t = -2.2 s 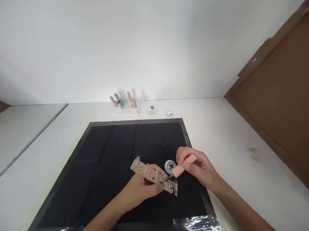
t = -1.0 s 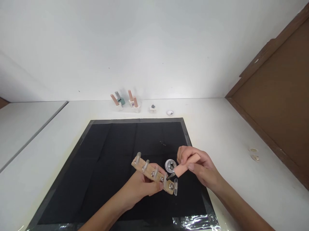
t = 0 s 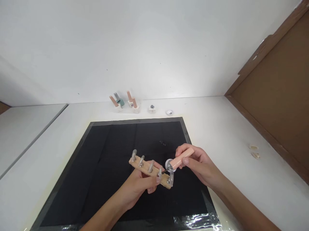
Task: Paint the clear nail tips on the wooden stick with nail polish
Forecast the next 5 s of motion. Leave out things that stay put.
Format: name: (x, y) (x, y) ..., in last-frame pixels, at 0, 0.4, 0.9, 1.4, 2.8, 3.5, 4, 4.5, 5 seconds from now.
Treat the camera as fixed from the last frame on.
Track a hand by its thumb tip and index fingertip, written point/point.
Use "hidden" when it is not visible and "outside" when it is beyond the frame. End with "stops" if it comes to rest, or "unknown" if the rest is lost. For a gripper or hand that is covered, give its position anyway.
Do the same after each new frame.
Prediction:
nail polish brush with peach handle: (181, 158) (176, 163) (175, 163) (175, 161) (178, 162) (176, 163) (178, 163) (180, 161) (180, 160)
left hand: (163, 178)/(162, 173) (165, 181)/(163, 176) (165, 181)/(162, 178) (165, 182)/(162, 178) (156, 184)/(162, 178) (157, 179)/(162, 176) (157, 181)/(162, 176) (159, 181)/(163, 177) (158, 184)/(163, 180)
right hand: (181, 158)/(177, 158) (176, 158)/(174, 164) (173, 158)/(174, 165) (172, 156)/(176, 164) (179, 163)/(174, 161) (176, 166)/(173, 166) (178, 165)/(175, 166) (177, 160)/(177, 165) (177, 158)/(177, 163)

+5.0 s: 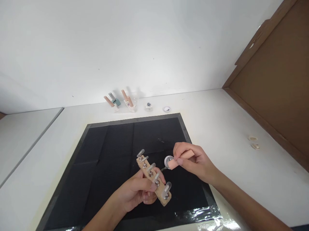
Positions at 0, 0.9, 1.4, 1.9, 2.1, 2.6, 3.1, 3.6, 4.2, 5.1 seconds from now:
wooden stick with clear nail tips: (153, 178) (152, 176) (146, 169) (145, 166) (145, 166) (144, 167) (144, 168) (145, 168) stops
nail polish brush with peach handle: (180, 160) (182, 150) (180, 153) (180, 159) (181, 157) (187, 149) (185, 151) (182, 155) (184, 156) (180, 153)
left hand: (157, 189)/(162, 183) (165, 184)/(164, 176) (160, 171)/(160, 166) (156, 167)/(158, 163) (156, 168)/(158, 162) (160, 174)/(158, 165) (162, 175)/(157, 168) (162, 177)/(157, 168) (162, 176)/(158, 168) (164, 180)/(159, 174)
right hand: (176, 158)/(176, 164) (177, 144)/(178, 149) (175, 150)/(179, 158) (177, 158)/(181, 165) (176, 157)/(180, 164) (188, 145)/(183, 147) (183, 153)/(182, 151) (178, 156)/(179, 155) (179, 158)/(180, 158) (173, 151)/(182, 157)

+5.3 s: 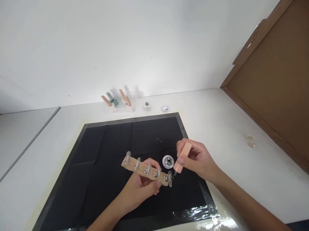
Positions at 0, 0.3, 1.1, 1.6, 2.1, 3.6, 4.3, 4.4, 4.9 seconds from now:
nail polish brush with peach handle: (182, 158) (180, 154) (176, 150) (174, 152) (174, 151) (175, 152) (179, 157) (178, 159) (178, 156)
right hand: (173, 157)/(183, 161) (172, 154)/(183, 161) (170, 150)/(177, 159) (169, 154)/(177, 160) (169, 152)/(176, 160) (170, 153)/(178, 160) (176, 155)/(177, 158) stops

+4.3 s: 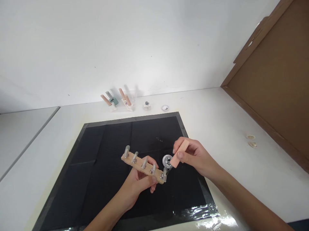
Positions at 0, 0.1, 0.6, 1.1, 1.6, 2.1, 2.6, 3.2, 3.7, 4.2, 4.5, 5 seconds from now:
nail polish brush with peach handle: (179, 155) (177, 157) (178, 153) (178, 153) (176, 157) (175, 159) (175, 160) (175, 159) (176, 154) (176, 155) (174, 156) (173, 157)
right hand: (175, 153)/(177, 156) (174, 155)/(175, 158) (173, 154)/(176, 156) (173, 152)/(176, 156) (169, 157)/(174, 161) (168, 160)/(179, 169) (167, 160)/(179, 169) (167, 158)/(179, 166) (168, 153)/(178, 162) (168, 153)/(178, 162) (167, 153)/(176, 162) (166, 156)/(176, 165)

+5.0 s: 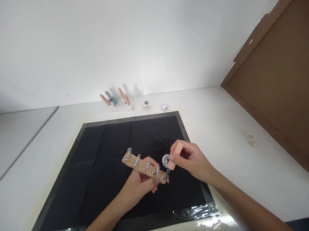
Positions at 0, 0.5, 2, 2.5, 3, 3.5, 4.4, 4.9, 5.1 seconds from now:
nail polish brush with peach handle: (174, 157) (174, 157) (181, 147) (177, 152) (177, 158) (179, 156) (175, 160) (177, 159) (177, 153)
right hand: (167, 157)/(177, 165) (167, 157)/(177, 165) (176, 143)/(180, 150) (172, 148)/(178, 157) (169, 156)/(180, 164) (171, 151)/(181, 161) (168, 160)/(179, 169) (168, 159)/(181, 167) (170, 149)/(180, 161)

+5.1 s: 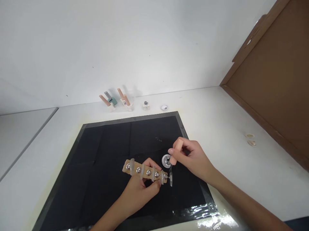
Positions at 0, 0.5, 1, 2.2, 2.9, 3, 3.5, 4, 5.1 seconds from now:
wooden stick with clear nail tips: (147, 173) (147, 172) (148, 172) (145, 170) (141, 168) (141, 167) (143, 164) (144, 164) (142, 166)
left hand: (162, 181)/(159, 174) (162, 180)/(160, 174) (161, 179)/(161, 174) (161, 178)/(158, 173) (158, 175)/(153, 168) (156, 173)/(153, 165) (152, 170)/(152, 162) (152, 171)/(154, 161) (153, 173)/(153, 165)
right hand: (168, 149)/(178, 161) (166, 154)/(178, 163) (166, 155)/(178, 165) (170, 148)/(179, 159) (176, 149)/(178, 155) (178, 150)/(180, 157) (172, 160)/(170, 155) (174, 148)/(173, 148) (177, 149)/(178, 154)

